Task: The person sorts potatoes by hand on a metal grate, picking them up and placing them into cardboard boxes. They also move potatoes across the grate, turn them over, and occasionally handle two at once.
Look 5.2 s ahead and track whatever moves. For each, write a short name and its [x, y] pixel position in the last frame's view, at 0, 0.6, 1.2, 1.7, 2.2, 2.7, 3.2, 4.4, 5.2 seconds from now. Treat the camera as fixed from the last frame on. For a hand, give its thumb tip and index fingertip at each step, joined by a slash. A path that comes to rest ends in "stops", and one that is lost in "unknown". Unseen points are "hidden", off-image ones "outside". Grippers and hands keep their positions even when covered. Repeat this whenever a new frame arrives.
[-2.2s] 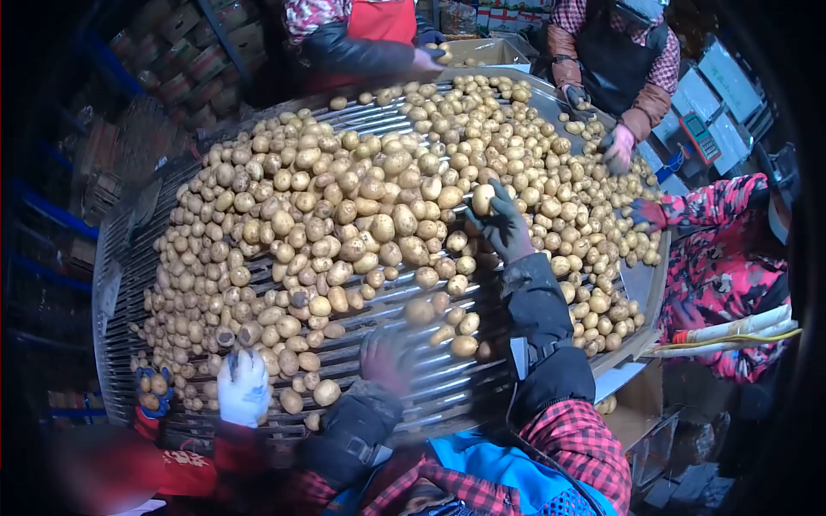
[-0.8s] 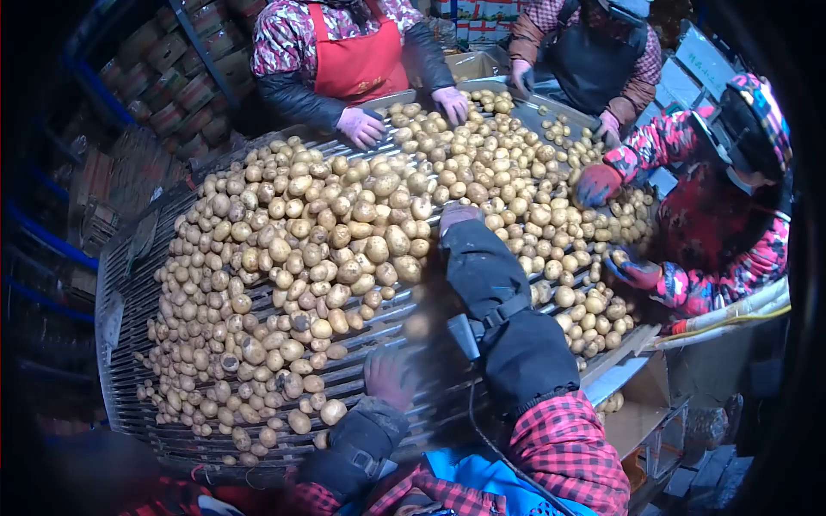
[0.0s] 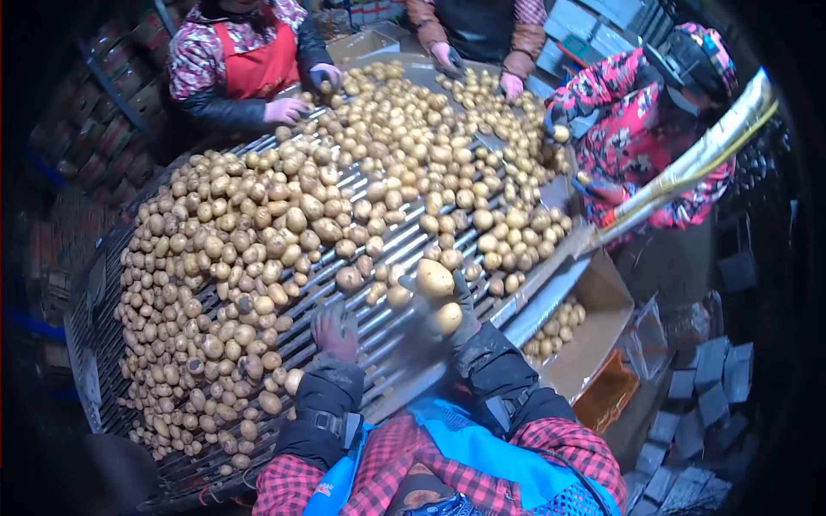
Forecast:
large oval potato: [434, 277] [408, 322] [407, 322] [516, 340] hidden hidden hidden hidden hidden
yellow potato: [448, 317] [439, 363] [435, 357] [515, 370] [593, 399] hidden hidden hidden hidden
left hand: [353, 316]/[342, 302] [395, 323]/[408, 311] [403, 326]/[398, 304] [370, 314]/[378, 299] [341, 313]/[346, 298] [335, 325]/[307, 310] [340, 302]/[322, 282] [338, 305]/[319, 290] [337, 304]/[323, 289]
right hand: [458, 264]/[415, 268] [440, 317]/[400, 334] [448, 319]/[413, 331] [523, 346]/[505, 345] [616, 391]/[600, 377] [418, 326]/[426, 286] [410, 222]/[412, 203] [359, 204]/[361, 189] [512, 331]/[510, 314]

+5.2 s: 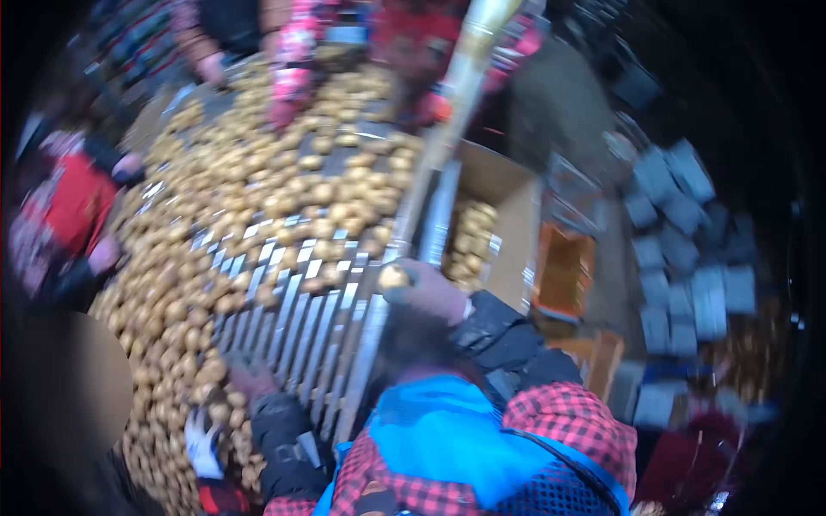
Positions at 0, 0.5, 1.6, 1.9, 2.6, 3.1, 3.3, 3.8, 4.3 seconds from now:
small round potato: [392, 277] [501, 312] [570, 342] [510, 294] [257, 320] hidden hidden hidden hidden
left hand: [252, 357]/[233, 351] [245, 355]/[236, 346] [246, 355]/[236, 344] [248, 355]/[238, 348] [254, 358]/[241, 350] [253, 362]/[239, 352] [239, 385]/[221, 381] [222, 442]/[203, 452] [226, 431]/[207, 435]
right hand: [390, 292]/[382, 275] [541, 300]/[504, 289] [587, 330]/[574, 326] [526, 299]/[510, 276] [277, 336]/[259, 301] [274, 220]/[260, 196] [263, 335]/[244, 315] [304, 435]/[280, 428] [292, 342]/[274, 322]

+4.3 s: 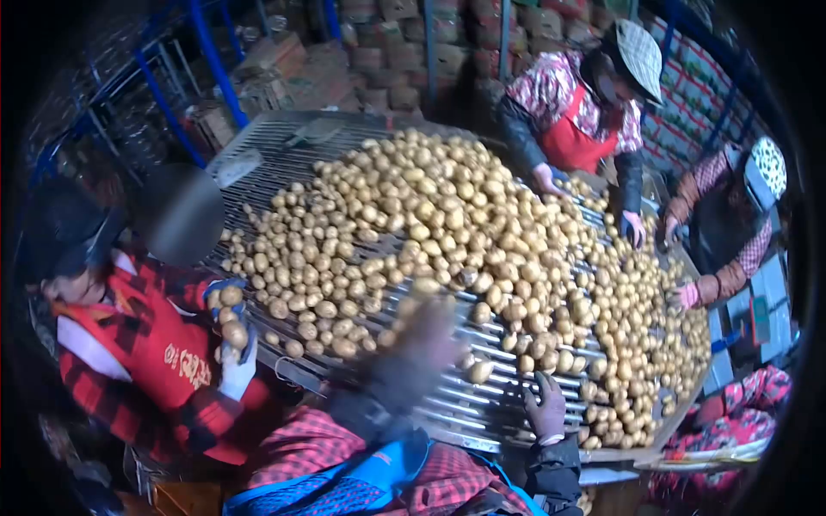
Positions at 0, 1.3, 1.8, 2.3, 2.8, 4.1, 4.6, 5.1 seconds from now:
left hand: [450, 333]/[436, 307] [452, 296]/[439, 258] [533, 328]/[529, 291] [290, 315]/[281, 293] [367, 349]/[354, 319] [467, 392]/[494, 352] [551, 334]/[561, 322] [431, 360]/[427, 313]
right hand: [525, 393]/[539, 376] [527, 428]/[541, 416] [526, 426]/[541, 416] [527, 425]/[536, 416] [526, 427]/[540, 415] [505, 413]/[530, 378] [575, 350]/[580, 326] [530, 441]/[539, 415]

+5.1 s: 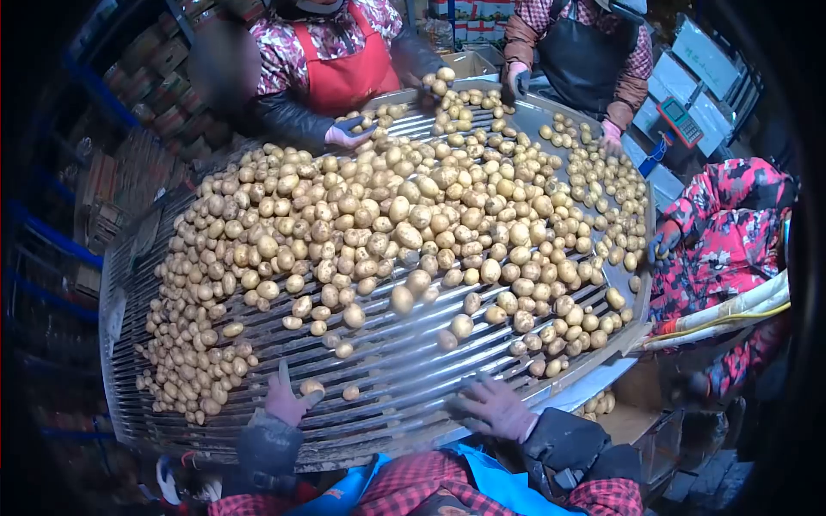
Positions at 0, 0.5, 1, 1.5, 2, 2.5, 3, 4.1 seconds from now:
oblong pale potato: hidden hidden hidden hidden hidden hidden [502, 342] [565, 449]
left hand: [324, 395]/[292, 356] [359, 336]/[316, 303] [389, 285]/[358, 249] [403, 329]/[380, 295] [344, 336]/[323, 316] [341, 337]/[324, 320] [341, 335]/[323, 317] [341, 328]/[326, 311]
right hand: [470, 417]/[459, 391] [437, 353]/[420, 328] [435, 334]/[433, 316] [407, 273]/[411, 262] [414, 241]/[413, 221] [389, 214]/[390, 207] [530, 306]/[498, 296] [615, 433]/[580, 410]

